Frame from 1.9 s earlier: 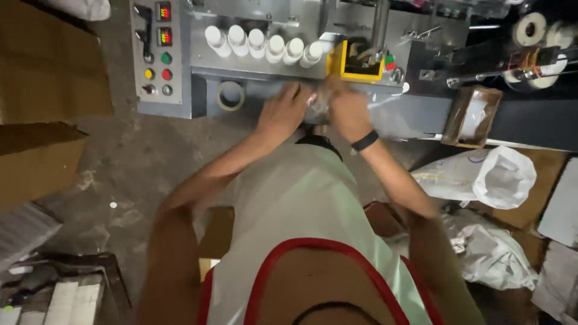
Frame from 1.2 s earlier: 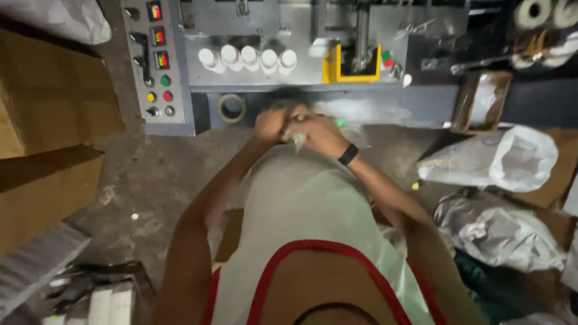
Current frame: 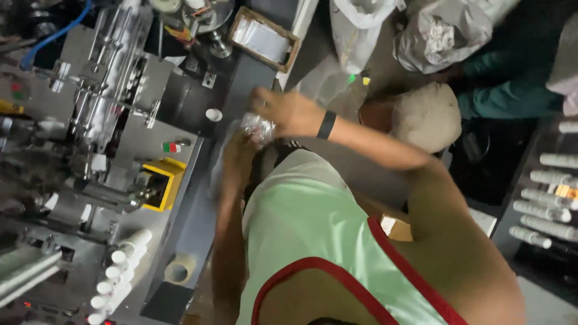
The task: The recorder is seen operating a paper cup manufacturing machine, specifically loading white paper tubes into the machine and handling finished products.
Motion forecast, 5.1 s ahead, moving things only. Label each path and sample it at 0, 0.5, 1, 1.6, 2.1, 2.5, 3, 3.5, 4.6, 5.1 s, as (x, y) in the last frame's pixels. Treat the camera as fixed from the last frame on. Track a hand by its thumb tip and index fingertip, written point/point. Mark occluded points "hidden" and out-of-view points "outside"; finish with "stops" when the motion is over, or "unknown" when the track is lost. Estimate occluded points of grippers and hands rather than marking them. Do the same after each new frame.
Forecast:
white paper cup stack: (135, 244) (135, 244) (135, 244) (160, 199) (173, 254) (171, 226) hidden hidden hidden hidden
white paper cup stack: (126, 254) (126, 254) (126, 254) (126, 254) (126, 254) (126, 254) (126, 254) (126, 254) (116, 214) (155, 252)
bunch of clear plastic sleeves: (259, 128) (294, 107) (185, 215) (173, 164) (198, 197) (187, 183) (241, 118) (208, 170) (140, 172) (173, 215)
left hand: (257, 137)/(254, 127) (141, 203)/(148, 200) (182, 228)/(176, 228) (191, 194)/(177, 183) (184, 218)/(178, 203) (181, 190)/(178, 181) (218, 161)/(210, 147) (138, 202)/(150, 201) (144, 218)/(132, 212) (166, 223)/(166, 213)
right hand: (273, 129)/(255, 107) (235, 115)/(245, 113) (206, 209)/(207, 211) (187, 173)/(169, 167) (183, 247)/(175, 246) (178, 202)/(161, 183) (250, 122)/(230, 96) (238, 149)/(222, 142) (137, 181)/(127, 184) (146, 261)/(133, 260)

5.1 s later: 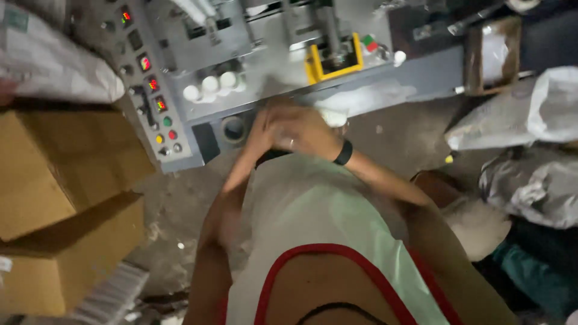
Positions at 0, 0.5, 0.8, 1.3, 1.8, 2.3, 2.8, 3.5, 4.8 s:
white paper cup stack: (287, 140) (363, 127) (537, 102) hidden hidden hidden hidden hidden hidden
white paper cup stack: (232, 81) (232, 81) (232, 81) (232, 81) (232, 81) (205, 79) (213, 69) (216, 84) (314, 98)
bunch of clear plastic sleeves: (312, 125) (352, 119) (507, 132) (388, 109) (300, 117) (226, 65) (243, 68) (245, 72) (304, 85)
left hand: (282, 122)/(286, 115) (331, 118)/(335, 115) (361, 126)/(358, 110) (349, 103)/(350, 108) (289, 113)/(289, 111) (229, 93)/(229, 79) (230, 94)/(212, 86) (236, 97)/(216, 77) (286, 89)/(293, 76)
right hand: (279, 139)/(272, 128) (346, 126)/(358, 90) (469, 106)/(472, 83) (408, 114)/(412, 102) (312, 113)/(315, 120) (233, 69)/(217, 60) (241, 77)/(241, 67) (250, 87)/(251, 82) (298, 74)/(298, 60)

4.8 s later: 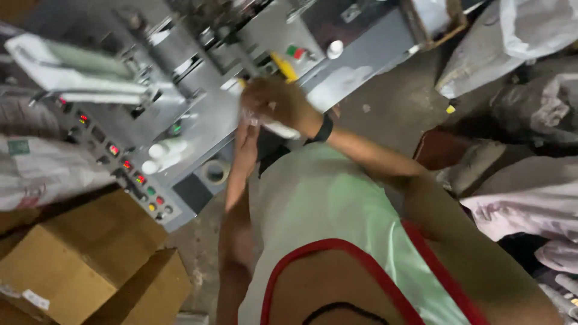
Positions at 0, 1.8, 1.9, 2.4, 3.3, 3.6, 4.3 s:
white paper cup stack: hidden outside (409, 8) (335, 58) (245, 113) (218, 119) (269, 136)
single white paper cup: (335, 49) (335, 49) (335, 49) (293, 96) (240, 155) (203, 153) (220, 151)
left hand: (254, 121)/(256, 106) (402, 37)/(384, 19) (391, 30)/(381, 13) (328, 123)/(323, 120) (241, 153)/(239, 152) (207, 148)/(190, 146) (222, 144)/(218, 143)
right hand: (254, 111)/(249, 98) outside (441, 9)/outside (335, 66)/(333, 51) (247, 130)/(236, 114) (222, 134)/(208, 114) (211, 149)/(191, 135)

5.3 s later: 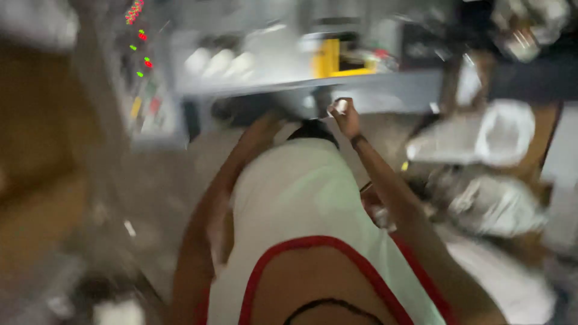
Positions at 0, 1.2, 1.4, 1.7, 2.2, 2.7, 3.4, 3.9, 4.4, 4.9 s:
single white paper cup: (341, 107) (411, 117) stops
bunch of clear plastic sleeves: hidden (481, 102) (472, 104) (465, 99) (456, 115) (423, 119) (389, 125) (384, 135) (418, 113) (382, 130)
left hand: (283, 118)/(285, 116) (410, 140)/(404, 135) (423, 140)/(417, 132) (410, 139)/(405, 135) (444, 117)/(441, 113) (416, 122)/(416, 118) (290, 142)/(290, 150) (380, 148)/(367, 137) (375, 149)/(372, 142) (366, 139)/(363, 141)
right hand: (332, 107)/(340, 97) (469, 114)/(484, 109) (463, 116)/(468, 114) (467, 109)/(470, 108) (488, 118)/(499, 102) (422, 140)/(433, 100) (392, 120)/(385, 112) (381, 142)/(381, 134) (424, 95)/(426, 91) (382, 122)/(378, 122)

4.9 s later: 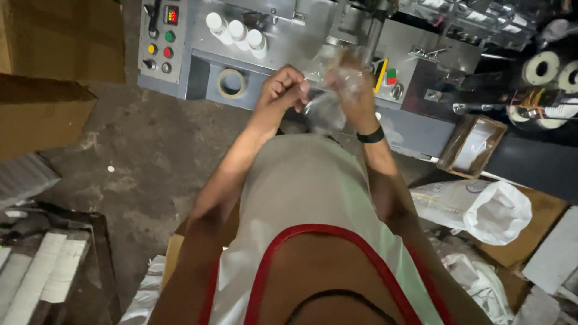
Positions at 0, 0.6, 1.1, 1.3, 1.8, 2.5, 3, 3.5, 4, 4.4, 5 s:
white paper cup stack: (256, 43) (256, 43) (256, 43) (277, 54) (287, 115) (371, 152) hidden hidden hidden hidden hidden
bunch of clear plastic sleeves: (329, 88) (306, 82) (295, 89) (295, 48) (292, 124) (380, 149) (424, 163) (412, 162) (396, 144) (386, 114) (311, 111)
left hand: (306, 87)/(303, 90) (274, 77)/(269, 78) (275, 97)/(281, 86) (275, 75)/(279, 64) (280, 110)/(281, 99) (373, 134)/(372, 133) (405, 157)/(403, 146) (417, 148)/(398, 146) (385, 154)/(383, 134) (335, 145)/(338, 139) (287, 102)/(276, 105)
right hand: (331, 80)/(328, 81) (300, 80)/(300, 85) (296, 93)/(292, 78) (308, 48)/(293, 35) (284, 117)/(280, 115) (370, 148)/(383, 133) (428, 174)/(449, 148) (403, 170)/(405, 157) (393, 140)/(401, 127) (399, 100)/(403, 90) (306, 107)/(306, 106)

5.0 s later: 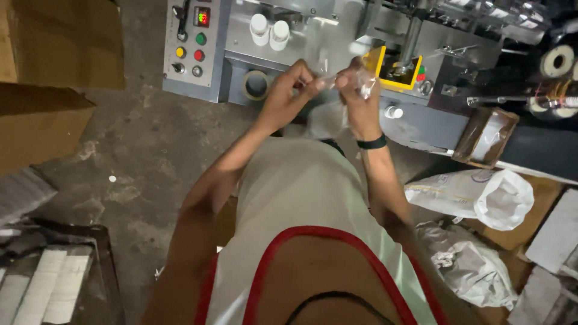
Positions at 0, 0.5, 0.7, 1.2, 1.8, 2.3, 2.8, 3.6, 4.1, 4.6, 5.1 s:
white paper cup stack: (280, 34) (280, 34) (274, 26) (280, 37) (283, 42) (370, 120) (463, 157) hidden hidden hidden hidden
white paper cup stack: hidden hidden hidden hidden hidden hidden hidden (557, 105) (520, 113) (476, 122) (365, 108)
single white paper cup: (394, 113) (394, 113) (394, 113) (394, 113) (394, 113) (394, 113) (402, 119) (409, 124) (373, 109) (357, 112) hidden
bunch of clear plastic sleeves: (341, 92) (299, 85) (295, 26) (295, 37) (294, 61) (377, 97) (450, 157) hidden hidden hidden hidden
left hand: (319, 81)/(307, 85) (292, 86)/(289, 86) (278, 57)/(279, 43) (279, 62)/(276, 54) (274, 81)/(272, 63) (351, 99)/(354, 91) (444, 147)/(446, 142) (407, 135)/(416, 125) (387, 113)/(387, 105) (362, 120)/(360, 105) (360, 131)/(358, 95)
right hand: (336, 88)/(335, 87) (311, 93)/(306, 82) (303, 36)/(291, 17) (303, 47)/(292, 29) (294, 71)/(288, 60) (373, 107)/(381, 88) (438, 164)/(448, 142) (543, 112)/(556, 104) outside (458, 134)/(471, 115) (359, 126)/(376, 99)

